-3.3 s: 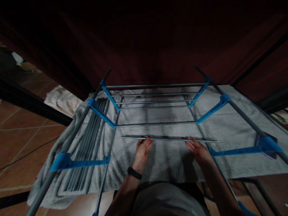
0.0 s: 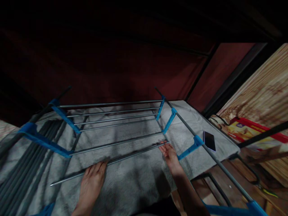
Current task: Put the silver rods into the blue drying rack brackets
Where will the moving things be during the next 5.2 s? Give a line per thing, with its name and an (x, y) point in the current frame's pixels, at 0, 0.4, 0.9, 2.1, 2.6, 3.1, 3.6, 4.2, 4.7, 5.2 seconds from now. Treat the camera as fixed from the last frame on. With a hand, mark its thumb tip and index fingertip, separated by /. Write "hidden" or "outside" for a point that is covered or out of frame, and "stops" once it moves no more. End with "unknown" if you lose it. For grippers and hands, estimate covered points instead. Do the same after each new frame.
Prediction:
silver metal rod: (122, 158) (123, 156) (128, 154) (141, 150) (141, 151) (136, 151) (136, 152) (136, 153) (134, 155) (123, 157)
left hand: (101, 170)/(109, 164) (101, 169)/(108, 162) (99, 168)/(106, 164) (90, 166)/(84, 166) (91, 163)/(85, 168) (102, 160)/(98, 161) (111, 159)/(107, 161) (115, 160)/(110, 160) (116, 161)/(112, 161) (104, 164)/(98, 163)
right hand: (163, 143)/(167, 145) (165, 137)/(168, 141) (169, 137)/(174, 138) (166, 143)/(167, 144) (166, 145)/(167, 143) (162, 144)/(164, 145) (162, 144)/(163, 143) (161, 146)/(164, 145) (160, 147)/(162, 145) (164, 144)/(167, 145)

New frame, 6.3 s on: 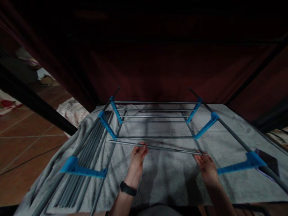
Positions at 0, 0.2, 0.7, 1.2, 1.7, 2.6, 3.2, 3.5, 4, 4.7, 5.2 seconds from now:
silver metal rod: (157, 148) (156, 146) (146, 131) (150, 100) (156, 135) (152, 152) (158, 152) (165, 153) (165, 152) (165, 151) (162, 150)
left hand: (147, 145)/(143, 146) (152, 144)/(148, 143) (162, 137)/(159, 136) (159, 143)/(159, 140) (141, 149)/(143, 145) (136, 159)/(142, 154) (133, 157)/(139, 154) (126, 158)/(131, 153) (125, 155)/(122, 151) (122, 152)/(120, 151) (131, 150)/(128, 149)
right hand: (201, 154)/(204, 154) (201, 157)/(204, 156) (190, 155)/(191, 155) (167, 162)/(167, 160) (181, 149)/(182, 147) (195, 144)/(195, 146) (197, 147)/(200, 151) (200, 149)/(203, 153) (201, 151)/(203, 152) (200, 152)/(201, 152) (196, 150)/(199, 153)

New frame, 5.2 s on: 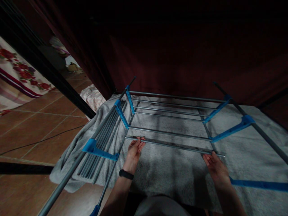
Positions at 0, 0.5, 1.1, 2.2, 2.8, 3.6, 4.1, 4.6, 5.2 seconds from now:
silver metal rod: (171, 146) (169, 146) (169, 146) (162, 144) (162, 144) (165, 149) (168, 144) (167, 144) (164, 136)
left hand: (141, 140)/(139, 139) (144, 139)/(141, 140) (143, 139)/(140, 141) (138, 138)/(140, 139) (139, 138)/(139, 138) (140, 140)/(140, 141) (128, 136)/(126, 137) (126, 140)/(121, 138) (123, 141)/(121, 140)

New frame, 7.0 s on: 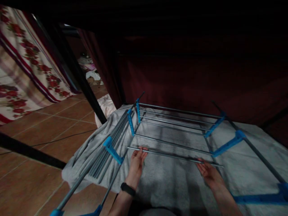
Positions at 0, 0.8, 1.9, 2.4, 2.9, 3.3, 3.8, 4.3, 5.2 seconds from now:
silver metal rod: (171, 156) (168, 153) (151, 133) (174, 104) (172, 142) (168, 152) (169, 155) (175, 155) (175, 154)
left hand: (143, 148)/(141, 149) (150, 146)/(148, 145) (168, 143)/(165, 139) (166, 138)/(167, 130) (168, 147)/(171, 146) (163, 154)/(170, 153) (159, 157)/(163, 156) (144, 151)/(147, 150) (138, 145)/(136, 143)
right hand: (201, 162)/(204, 161) (200, 163)/(204, 161) (179, 160)/(178, 161) (187, 157)/(187, 155) (196, 156)/(196, 153) (198, 157)/(199, 156) (201, 160)/(204, 160) (208, 163)/(211, 164) (207, 161)/(210, 163)

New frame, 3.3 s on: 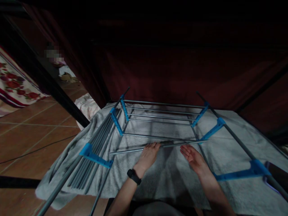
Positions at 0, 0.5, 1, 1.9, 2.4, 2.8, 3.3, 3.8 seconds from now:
silver metal rod: (158, 147) (160, 150) (166, 149) (166, 148) (159, 147) stops
left hand: (154, 150)/(161, 148) (150, 153)/(154, 151) (135, 150)/(138, 148) (127, 144)/(126, 142) unknown
right hand: (186, 147)/(188, 146) (190, 150)/(192, 149) (195, 151)/(198, 151) (195, 150)/(198, 151) (198, 147)/(202, 150) (199, 147)/(202, 152) (197, 150)/(200, 151) (196, 152)/(200, 152)

